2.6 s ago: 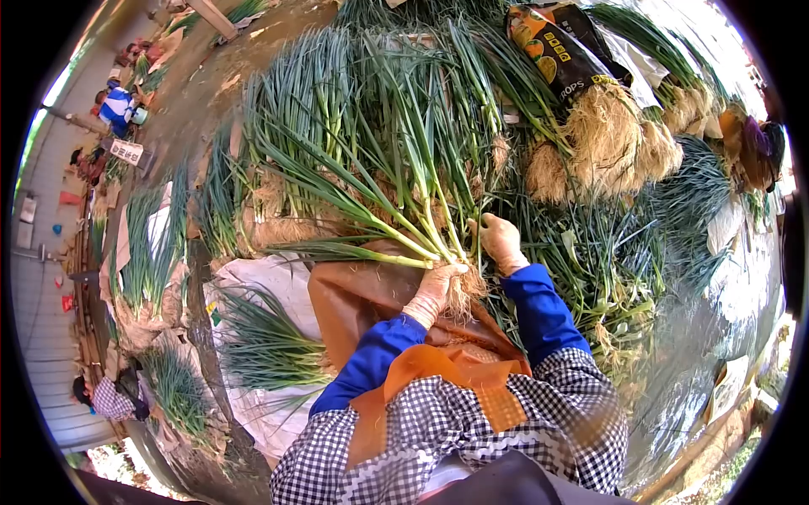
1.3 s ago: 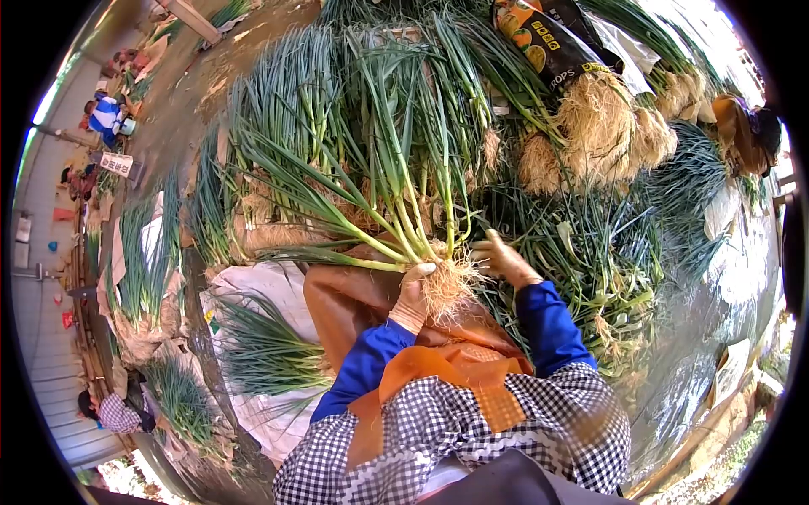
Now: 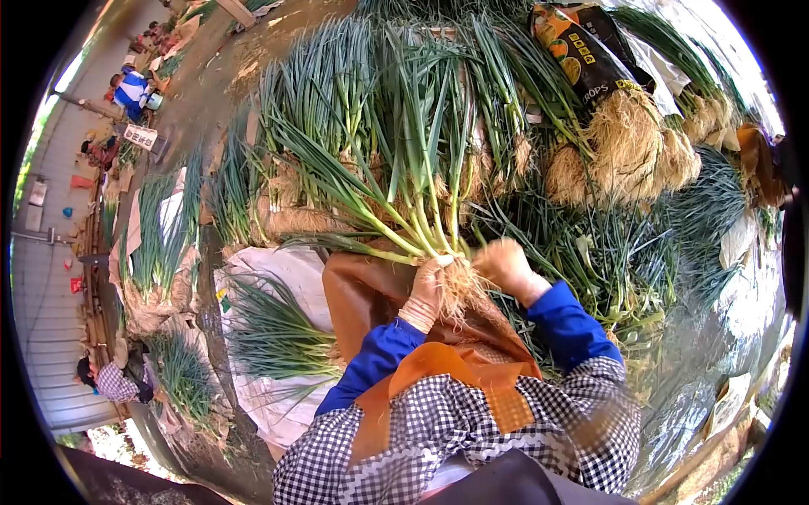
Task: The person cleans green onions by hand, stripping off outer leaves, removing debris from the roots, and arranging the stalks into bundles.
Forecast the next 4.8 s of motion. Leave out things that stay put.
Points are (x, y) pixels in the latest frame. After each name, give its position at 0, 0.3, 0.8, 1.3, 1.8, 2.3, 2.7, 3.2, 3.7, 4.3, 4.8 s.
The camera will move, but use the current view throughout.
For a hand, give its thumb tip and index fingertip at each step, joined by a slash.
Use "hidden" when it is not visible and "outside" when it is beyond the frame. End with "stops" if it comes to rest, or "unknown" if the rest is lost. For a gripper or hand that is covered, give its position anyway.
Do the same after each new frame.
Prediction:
large bunch of peeled green onions: (411, 208) (407, 205) (400, 207) (398, 209) (401, 205) (403, 210) (401, 212) (361, 223) (156, 279) (129, 365) (156, 369)
left hand: (449, 258)/(459, 252) (445, 256)/(455, 247) (437, 257)/(448, 250) (430, 258)/(449, 251) (430, 253)/(445, 246) (435, 264)/(448, 256) (434, 261)/(442, 253) (393, 284)/(412, 265) (123, 319)/(134, 294) (113, 371)/(108, 352) (143, 393)/(141, 374)
right hand: (482, 264)/(491, 270) (497, 243)/(500, 235) (502, 239)/(509, 246) (442, 218)/(442, 227) (461, 252)/(456, 232) (440, 232)/(442, 235) (511, 246)/(504, 260) (420, 217)/(411, 221) (451, 231)/(460, 257) (200, 358)/(178, 333) (294, 306)/(307, 307)

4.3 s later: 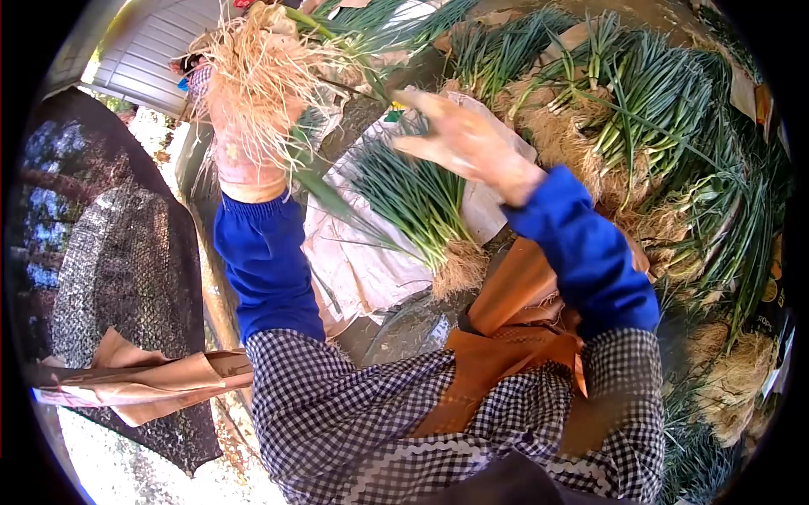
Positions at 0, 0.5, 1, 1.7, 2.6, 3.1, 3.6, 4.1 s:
large bunch of peeled green onions: (303, 57) (321, 99) (327, 121) (430, 203) hidden hidden hidden hidden
thick bunch of unpeeled green onions: hidden hidden hidden (636, 118) (640, 115) (660, 118) (672, 126) (661, 135)
single green onion: hidden hidden hidden hidden (717, 350) (749, 293) hidden hidden
small bunch of green onions: hidden hidden hidden hidden hidden hidden (732, 252) (696, 284)
left hand: (273, 41)/(288, 19) (267, 106)/(292, 85) (357, 142)/(361, 121) (470, 248)/(465, 239) (605, 164)/(596, 124) (634, 163)/(624, 128) (665, 177)/(656, 146) (664, 335)/(663, 334)
right hand: (404, 144)/(405, 95) (566, 219)/(559, 228) (695, 394)/(687, 400) (683, 312)/(683, 312) (693, 366)/(687, 372) (726, 325)/(741, 335) (710, 267)/(725, 264) (683, 300)/(677, 305)

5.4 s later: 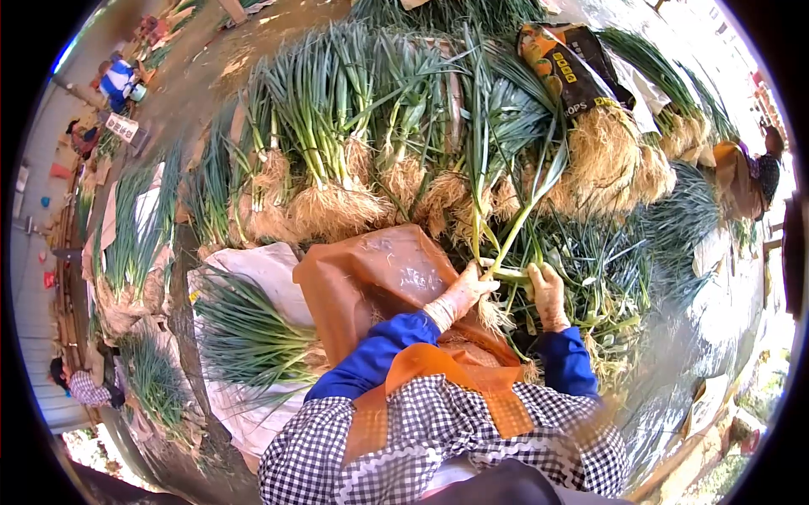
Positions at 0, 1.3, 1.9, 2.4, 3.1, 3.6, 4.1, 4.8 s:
small bunch of green onions: (493, 227) (470, 208) (448, 211) (460, 219) (451, 198) (454, 209) (392, 140) (441, 208)
left hand: (495, 286)/(493, 266) (469, 264)/(466, 256) (454, 269)/(456, 268) (462, 271)/(466, 264) (430, 249)/(440, 248) (431, 246)/(452, 245) (407, 212)/(415, 196) (487, 278)/(484, 271)
right hand: (531, 268)/(527, 274) (571, 310)/(573, 307) (447, 224)/(448, 236) (468, 228)/(460, 230) (481, 250)/(475, 259) (455, 273)/(457, 266) (520, 220)/(520, 230) (495, 262)/(499, 270)

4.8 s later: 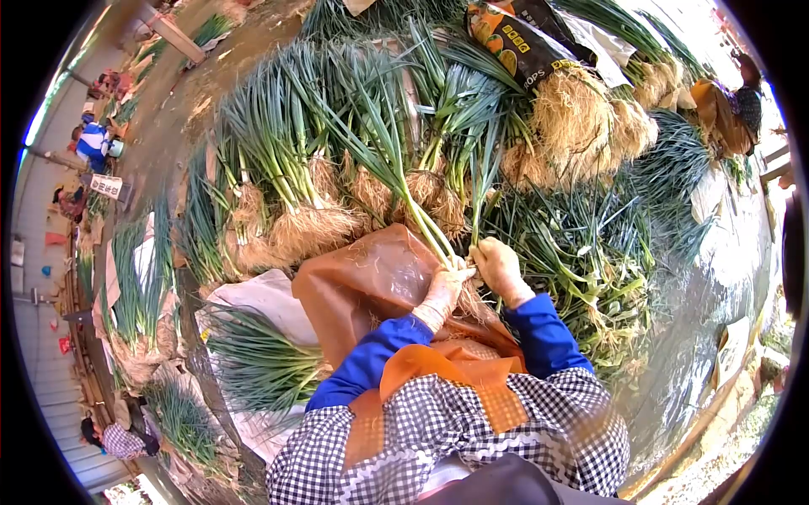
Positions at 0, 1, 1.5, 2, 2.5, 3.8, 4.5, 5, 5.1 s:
small bunch of green onions: (411, 208) (276, 187) (399, 222) (384, 221) (384, 220) (396, 226) stops
left hand: (471, 270)/(466, 263) (276, 264)/(279, 271) (474, 262)/(476, 261) (474, 271)/(470, 269) (464, 261)/(463, 256) (465, 266)/(467, 258) (468, 268)/(471, 258) (468, 261)/(470, 251) (471, 270)/(471, 254)
right hand: (475, 252)/(481, 259) (479, 166)/(491, 166) (487, 273)/(492, 272) (472, 242)/(481, 249) (473, 251)/(485, 262) (476, 256)/(468, 262) (473, 219)/(474, 221) (586, 267)/(588, 264) (488, 259)/(490, 238)

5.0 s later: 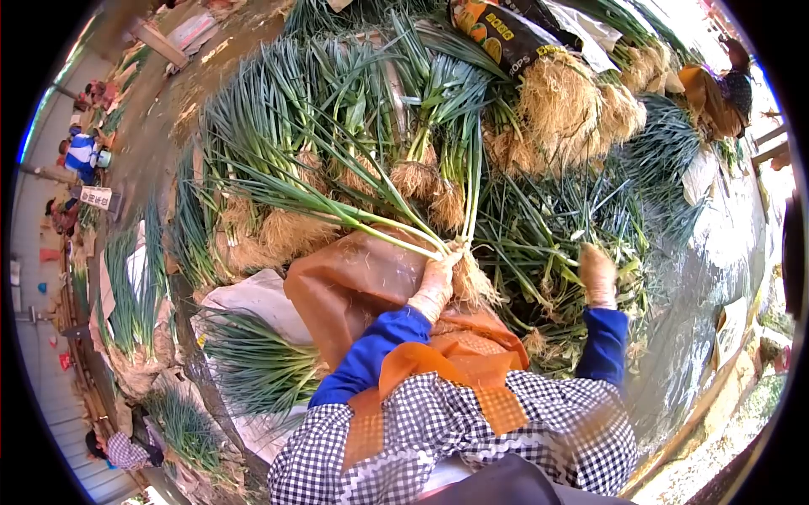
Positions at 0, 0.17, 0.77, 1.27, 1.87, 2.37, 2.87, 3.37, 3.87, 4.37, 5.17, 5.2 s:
small bunch of green onions: (389, 215) (388, 216) (389, 218) (389, 215) (382, 218) (274, 167) (365, 201) (384, 211) (383, 217) (406, 223) (404, 217) (404, 217)
green onion scraps with roots: hidden hidden hidden hidden hidden hidden (470, 180) (576, 246) hidden hidden hidden hidden
green onion with bushy roots: hidden hidden hidden hidden hidden hidden hidden (508, 174) (503, 164) (491, 194) (480, 202) (479, 202)
left hand: (460, 250)/(462, 239) (464, 259)/(463, 243) (462, 254)/(459, 242) (458, 251)/(462, 240) (447, 249)/(454, 241) (270, 224)/(288, 211) (435, 235)/(435, 218) (446, 245)/(445, 239) (444, 248)/(445, 241) (481, 266)/(476, 257) (469, 259)/(466, 251) (469, 259)/(465, 251)
right hand: (581, 251)/(582, 248) (481, 247)/(482, 225) (485, 249)/(487, 236) (502, 257)/(499, 260) (492, 235)/(487, 240) (457, 173)/(468, 171) (471, 184)/(463, 193) (589, 235)/(575, 236) (506, 191)/(512, 194) (488, 228)/(481, 230) (471, 197)/(483, 201) (472, 195)/(482, 200)

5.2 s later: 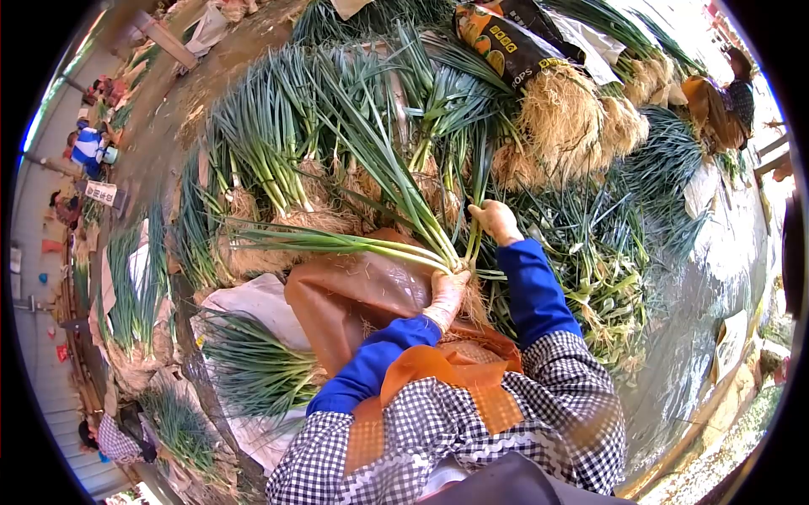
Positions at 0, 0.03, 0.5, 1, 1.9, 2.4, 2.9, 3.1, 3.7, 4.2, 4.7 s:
small bunch of green onions: (404, 227) (404, 227) (408, 227) (403, 225) (413, 225) (418, 225) (420, 226) (410, 231) (237, 165) (390, 237) (390, 236)
green onion with bushy roots: (478, 215) (477, 214) (472, 210) (474, 201) (476, 208) (470, 208) (465, 208) (457, 207) hidden hidden hidden
thin green onion: hidden hidden hidden hidden hidden (486, 215) (485, 210) (527, 211) hidden hidden hidden
small clump of unpeeled green onions: (427, 136) (427, 136) (427, 136) (427, 136) (427, 136) (427, 136) (427, 136) (427, 136) (430, 137) (459, 198) (457, 205)
left hand: (467, 271)/(465, 263) (467, 270)/(464, 262) (459, 263)/(457, 253) (445, 259)/(457, 258) (461, 268)/(459, 249) (465, 262)/(476, 260) (470, 267)/(475, 262) (460, 270)/(469, 263) (255, 254)/(259, 161) (457, 270)/(462, 261) (463, 269)/(467, 263)
right hand: (471, 209)/(483, 213) (472, 207)/(482, 213) (557, 280)/(561, 278) (471, 238)/(464, 243) (486, 295)/(492, 294) (478, 254)/(475, 256) (482, 251)/(476, 249) (513, 246)/(504, 246) (413, 157)/(430, 159) (458, 237)/(455, 235) (493, 236)/(502, 240)

